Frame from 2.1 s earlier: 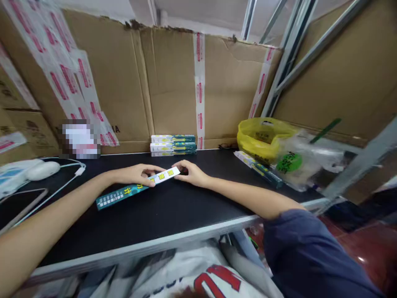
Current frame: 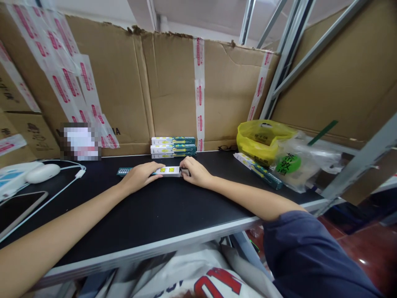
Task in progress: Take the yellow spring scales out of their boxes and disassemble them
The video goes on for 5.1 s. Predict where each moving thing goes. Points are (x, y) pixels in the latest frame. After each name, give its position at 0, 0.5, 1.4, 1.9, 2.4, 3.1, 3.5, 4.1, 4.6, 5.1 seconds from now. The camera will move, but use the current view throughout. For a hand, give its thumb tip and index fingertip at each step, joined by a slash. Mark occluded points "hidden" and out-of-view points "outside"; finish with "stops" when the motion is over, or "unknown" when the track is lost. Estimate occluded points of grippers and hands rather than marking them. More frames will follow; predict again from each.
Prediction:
white and teal scale box: (151, 171) (150, 170) (152, 173) (151, 172) (151, 173) (150, 172) (141, 170) (129, 165) (152, 163) (161, 166)
yellow spring scale: hidden hidden hidden hidden hidden hidden (176, 163) (190, 162) (168, 182) (168, 182)
small yellow end cap: hidden hidden hidden hidden hidden hidden hidden (174, 171) (146, 190) (146, 190)
left hand: (162, 176)/(164, 167) (161, 174)/(164, 166) (163, 176)/(166, 169) (163, 174)/(166, 167) (161, 175)/(165, 168) (160, 174)/(163, 167) (153, 170)/(154, 164) (141, 163)/(139, 159) (154, 168)/(160, 158) (159, 171)/(165, 160)
right hand: (184, 173)/(180, 170) (183, 172)/(180, 173) (182, 181)/(184, 182) (179, 177)/(181, 179) (181, 178)/(180, 179) (186, 172)/(188, 169) (199, 152)/(204, 152) (210, 147)/(211, 149) (185, 167)/(189, 159) (181, 170)/(181, 160)

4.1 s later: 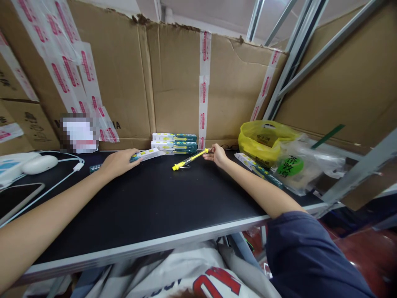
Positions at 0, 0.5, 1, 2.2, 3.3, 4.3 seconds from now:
white and teal scale box: (128, 160) (153, 159) (163, 162) (226, 167) (231, 160) (231, 160)
yellow spring scale: (190, 160) (167, 179) (167, 179) (170, 178) (168, 168) (152, 179)
small yellow end cap: (174, 168) (145, 186) (145, 186) (149, 171) (147, 158) (175, 171)
left hand: (141, 159)/(139, 154) (154, 164)/(160, 154) (159, 167)/(165, 157) (152, 178)/(155, 173) (154, 163)/(155, 162) (169, 179)/(170, 173)
right hand: (211, 145)/(212, 148) (185, 164)/(189, 156) (181, 167)/(182, 157) (212, 164)/(214, 153) (199, 158)/(202, 159) (177, 167)/(176, 170)

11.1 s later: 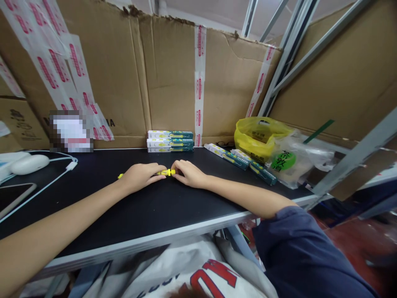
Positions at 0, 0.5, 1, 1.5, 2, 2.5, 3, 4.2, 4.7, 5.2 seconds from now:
small yellow end cap: (174, 172) (172, 172) (174, 172) (174, 172) (174, 172) (174, 171) (174, 171) (176, 175) (197, 164) (197, 164)
left hand: (165, 176)/(165, 171) (165, 176)/(166, 171) (165, 176)/(166, 171) (165, 176)/(166, 171) (165, 177)/(166, 171) (165, 177)/(166, 171) (165, 177)/(166, 171) (165, 176)/(166, 171) (166, 178)/(167, 171) (167, 181)/(174, 166)
right hand: (174, 175)/(173, 173) (171, 173)/(174, 175) (171, 175)/(172, 171) (172, 178)/(171, 171) (172, 175)/(173, 173) (171, 174)/(174, 175) (171, 174)/(174, 174) (171, 181)/(174, 176) (192, 164)/(194, 163) (166, 184)/(171, 174)

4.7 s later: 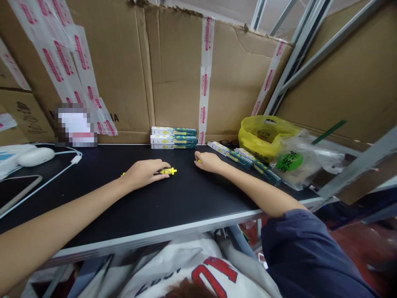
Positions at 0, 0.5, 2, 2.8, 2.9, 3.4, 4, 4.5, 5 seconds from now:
left hand: (169, 175)/(170, 168) (170, 178)/(178, 163) (169, 176)/(170, 172) (169, 177)/(172, 172) (169, 176)/(172, 171) (166, 171)/(168, 167) (168, 175)/(170, 172) (168, 176)/(169, 172) (167, 176)/(167, 176)
right hand: (195, 162)/(197, 161) (169, 181)/(174, 171) (177, 169)/(173, 169) (177, 167)/(175, 167) (177, 166)/(175, 167) (174, 172)/(176, 164) (173, 177)/(175, 176) stops

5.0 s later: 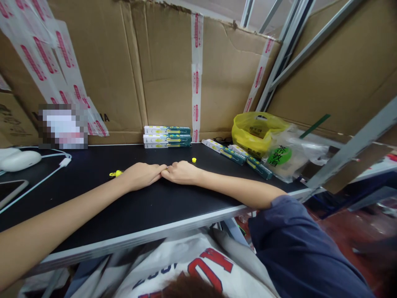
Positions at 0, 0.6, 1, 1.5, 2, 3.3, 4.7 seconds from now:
left hand: (162, 174)/(161, 174) (164, 175)/(164, 174) (165, 174)/(164, 174) (162, 173)/(164, 167) (163, 174)/(164, 170) (163, 165)/(159, 166) (163, 166)/(163, 163)
right hand: (168, 173)/(168, 173) (166, 178)/(168, 174) (166, 178)/(169, 174) (171, 165)/(170, 165) (169, 165)/(170, 167) (166, 168)/(172, 168) (167, 165)/(172, 168)

